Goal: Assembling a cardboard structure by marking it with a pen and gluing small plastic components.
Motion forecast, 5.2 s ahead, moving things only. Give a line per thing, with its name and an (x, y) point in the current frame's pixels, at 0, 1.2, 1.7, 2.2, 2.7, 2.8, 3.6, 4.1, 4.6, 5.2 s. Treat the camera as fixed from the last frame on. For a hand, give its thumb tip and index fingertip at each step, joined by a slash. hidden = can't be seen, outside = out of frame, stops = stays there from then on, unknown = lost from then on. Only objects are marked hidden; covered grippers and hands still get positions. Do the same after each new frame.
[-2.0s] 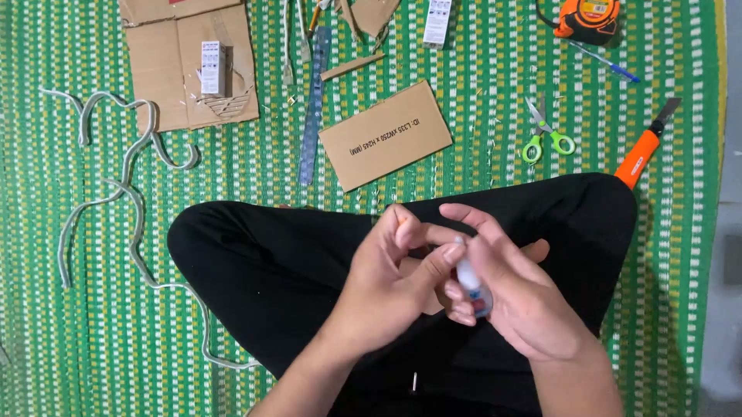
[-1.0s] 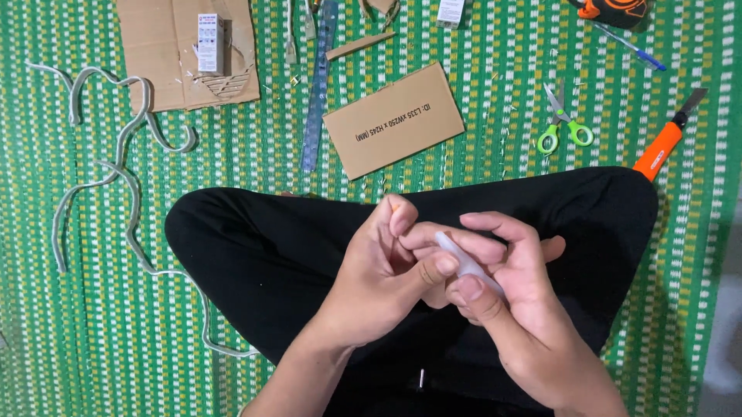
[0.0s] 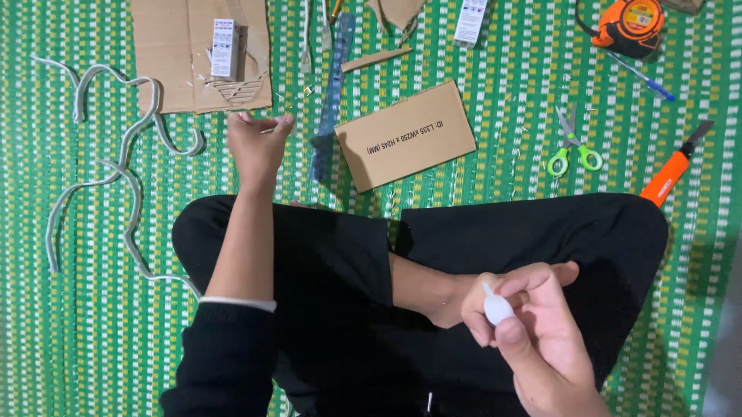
small white glue bottle: (497, 308) (492, 309) (496, 303) (531, 327) (542, 338) (545, 341) (535, 318) (524, 262) (548, 244) (553, 241)
orange nozzle tip: hidden (437, 256) (452, 264) (476, 284) (502, 306) (502, 310) (501, 290) (530, 230) (545, 223) (559, 220)
cardboard rectangle with printed dimensions: (406, 136) (406, 136) (406, 136) (406, 136) (406, 136) (406, 136) (406, 136) (406, 136) (414, 123) (385, 58)
left hand: (288, 118)/(255, 121) (415, 251)/(447, 252) (439, 258)/(463, 260) (500, 300)/(512, 312) (525, 319)/(533, 321) (522, 321)/(532, 323) (510, 302)/(524, 297) (384, 259)/(419, 226) (392, 179)/(364, 96) (345, 107)/(377, 101)
right hand: (495, 319)/(495, 299) (478, 316)/(483, 286) (478, 310)/(491, 284) (498, 323)/(516, 300) (517, 343)/(541, 320) (516, 342)/(543, 323) (517, 321)/(543, 299) (532, 253)/(506, 238) (515, 242)/(522, 247) (526, 235)/(530, 235)

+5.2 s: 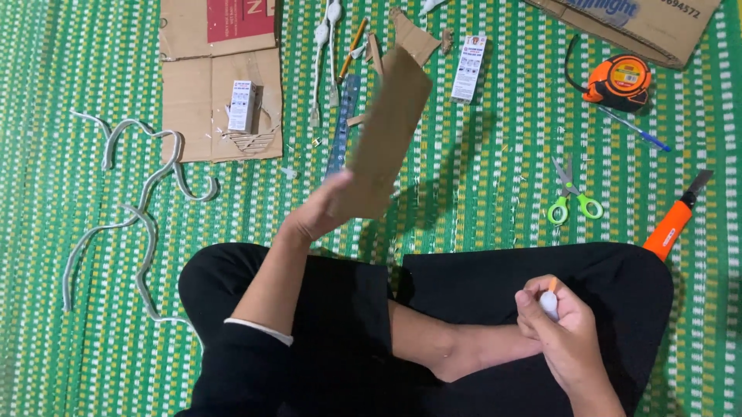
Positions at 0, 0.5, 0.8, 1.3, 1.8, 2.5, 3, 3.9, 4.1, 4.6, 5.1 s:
small white glue bottle: (548, 305) (552, 306) (550, 307) (546, 305) (549, 307) (511, 269) (393, 216) (344, 161) (344, 160) (361, 150) (398, 142)
orange nozzle tip: (553, 284) (557, 288) (554, 287) (549, 285) (557, 286) (511, 247) (386, 195) (349, 148) (349, 148) (369, 144) (412, 138)
cardboard rectangle with printed dimensions: (386, 137) (381, 139) (420, 172) (426, 187) (433, 187) (428, 174) (428, 174) (428, 174) (426, 174) (429, 175) (431, 188)
blue ballpoint pen: (635, 129) (635, 129) (635, 129) (635, 129) (635, 129) (635, 129) (635, 129) (522, 132) (528, 118) (484, 205) (468, 223)
left hand: (350, 176)/(380, 170) (327, 173)/(376, 163) (401, 235)/(384, 175) (402, 237)/(403, 180) (411, 238)/(407, 178) (453, 248)/(453, 212) (391, 216)/(399, 214) (371, 176)/(347, 168) (370, 175)/(346, 165) (375, 158)/(363, 147) (402, 143)/(394, 140)
right hand: (522, 298)/(526, 298) (529, 299)/(526, 301) (524, 302)/(524, 302) (516, 304)/(520, 300) (523, 306)/(525, 299) (545, 247)/(510, 239) (502, 203)/(502, 187) (516, 141)/(522, 135) (520, 130)/(538, 111) (484, 197)/(483, 209) (471, 212)/(472, 218)

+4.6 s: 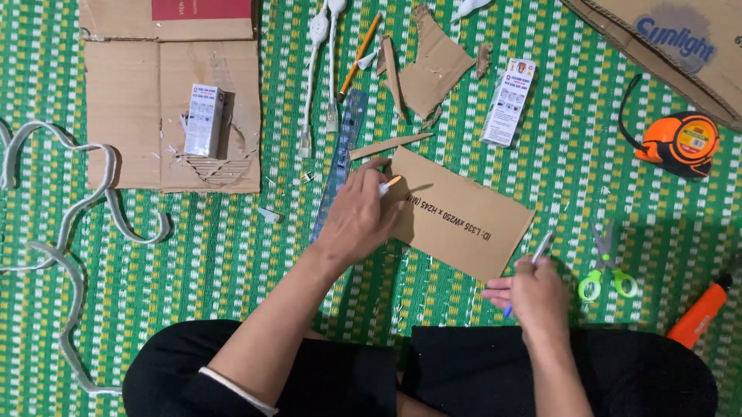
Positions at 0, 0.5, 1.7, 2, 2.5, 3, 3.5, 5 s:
small white glue bottle: (383, 189) (426, 174) (366, 206) (364, 210) (323, 280) (326, 267) (279, 186) (340, 235)
orange nozzle tip: (394, 181) (445, 171) (368, 190) (363, 194) (332, 220) (299, 247) (274, 170) hidden
cardboard rectangle with printed dimensions: (456, 213) (454, 224) (465, 214) (473, 212) (384, 241) (399, 202) (387, 220) (428, 253)
blue ballpoint pen: (529, 272) (505, 288) (569, 259) (593, 270) (515, 398) (518, 339) (459, 290) (675, 356)
left hand: (401, 201)/(386, 185) (433, 177)/(420, 169) (394, 233)/(364, 204) (403, 227)/(375, 219) (339, 237)/(355, 228) (311, 237)/(329, 234) (298, 179)/(285, 193) (368, 261)/(340, 241)
right hand: (527, 258)/(518, 263) (508, 270)/(501, 269) (560, 250)/(549, 242) (584, 256)/(568, 250) (478, 387)/(466, 378) (511, 315)/(487, 316) (459, 275)/(441, 267) (682, 347)/(678, 304)

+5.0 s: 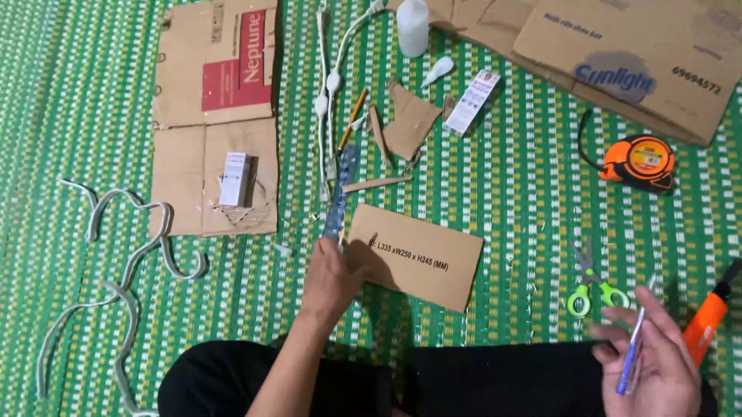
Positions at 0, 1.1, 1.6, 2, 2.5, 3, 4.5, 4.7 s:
cardboard rectangle with printed dimensions: (413, 257) (430, 249) stops
blue ballpoint pen: (636, 336) (392, 246) (385, 246) (403, 244) (379, 288) (451, 274) (453, 251) (431, 249)
left hand: (365, 270)/(340, 252) (377, 261)/(354, 255) stops
right hand: (648, 331)/(641, 292) (384, 242)/(389, 239) (384, 243)/(388, 242) (403, 240)/(406, 240) (384, 287)/(384, 287) (456, 271)/(458, 266) (449, 246)/(458, 244) (430, 247)/(435, 243)

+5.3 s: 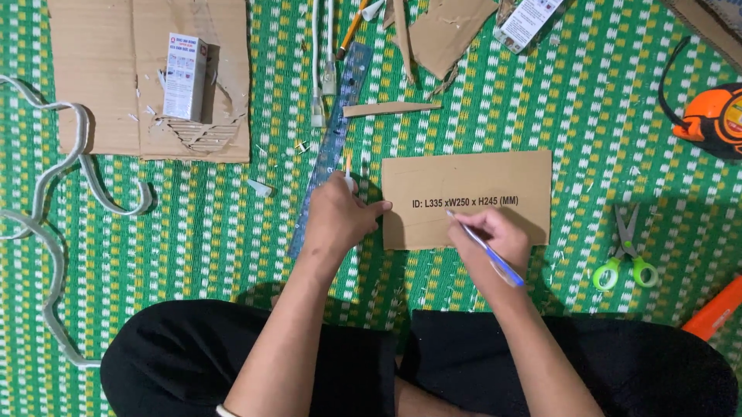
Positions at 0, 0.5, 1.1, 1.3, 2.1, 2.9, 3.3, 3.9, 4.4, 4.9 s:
small white glue bottle: (350, 184) (351, 183) (350, 184) (352, 184) (353, 184) (447, 341) (510, 303) (501, 272) (528, 272) (520, 265)
orange nozzle tip: (348, 163) (349, 164) (349, 163) (351, 163) (351, 164) (438, 325) (501, 280) (484, 263) (512, 261) (503, 253)
blue ballpoint pen: (486, 249) (491, 212) (559, 206) (527, 235) (613, 215) (592, 89) stops
white flexible LED strip: (86, 364) (86, 364) (86, 364) (86, 364) (86, 364) (86, 364) (86, 364) (86, 364) (86, 364) (110, 374)
left hand: (382, 206)/(354, 193) (386, 207)/(356, 195) (384, 207)/(356, 195) (383, 206)/(356, 193) (390, 207)/(361, 193) (496, 399)/(474, 364) (426, 350)/(405, 308) (209, 339)/(201, 323) (80, 239)/(21, 244) (62, 280)/(57, 282)
right hand: (450, 225)/(457, 221) (459, 188)/(464, 183) (532, 173)/(541, 172) (498, 206)/(504, 201) (597, 194)/(621, 183) (456, 320)/(440, 308) (528, 308)/(504, 309) (520, 270)/(497, 257) (548, 265)/(525, 256) (538, 255)/(515, 249)

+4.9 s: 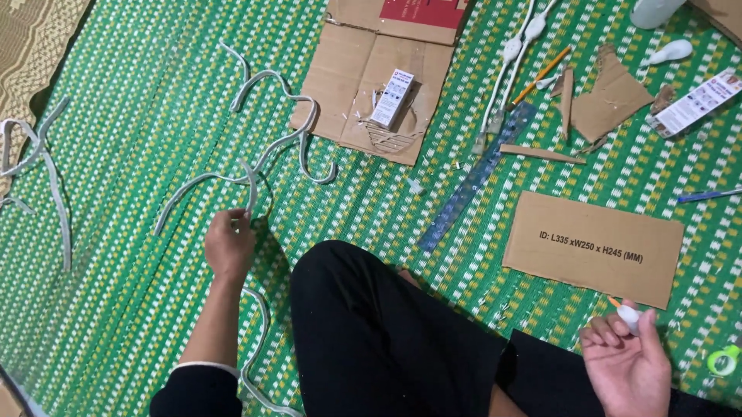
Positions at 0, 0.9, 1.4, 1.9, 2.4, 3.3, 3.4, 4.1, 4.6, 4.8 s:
small white glue bottle: (631, 317) (358, 140) (425, 167) (620, 270) (649, 267) (553, 211) (551, 212) (548, 208) (565, 210) (564, 211)
orange nozzle tip: (614, 303) (479, 194) (414, 141) (624, 231) (615, 244) (530, 202) (528, 202) (527, 201) (533, 204) (533, 211)
white flexible LED strip: (252, 293) (312, 214) (293, 239) (311, 207) (444, 204) (428, 208) (427, 208) (425, 214) stops
left hand: (246, 216)/(241, 217) (323, 227)/(312, 220) (292, 213)/(303, 218) (340, 208)/(340, 194) (456, 153)/(449, 150) (512, 194)/(495, 181) (513, 194)/(496, 181) (512, 201)/(494, 184) stops
right hand: (652, 312)/(628, 301) (336, 149)/(348, 133) (403, 178)/(416, 167) (593, 274)/(611, 261) (655, 264)/(641, 248) (550, 206)/(541, 203) (548, 205)/(540, 202) (543, 202)/(536, 201) (561, 205)/(561, 211) (569, 208)/(569, 214)

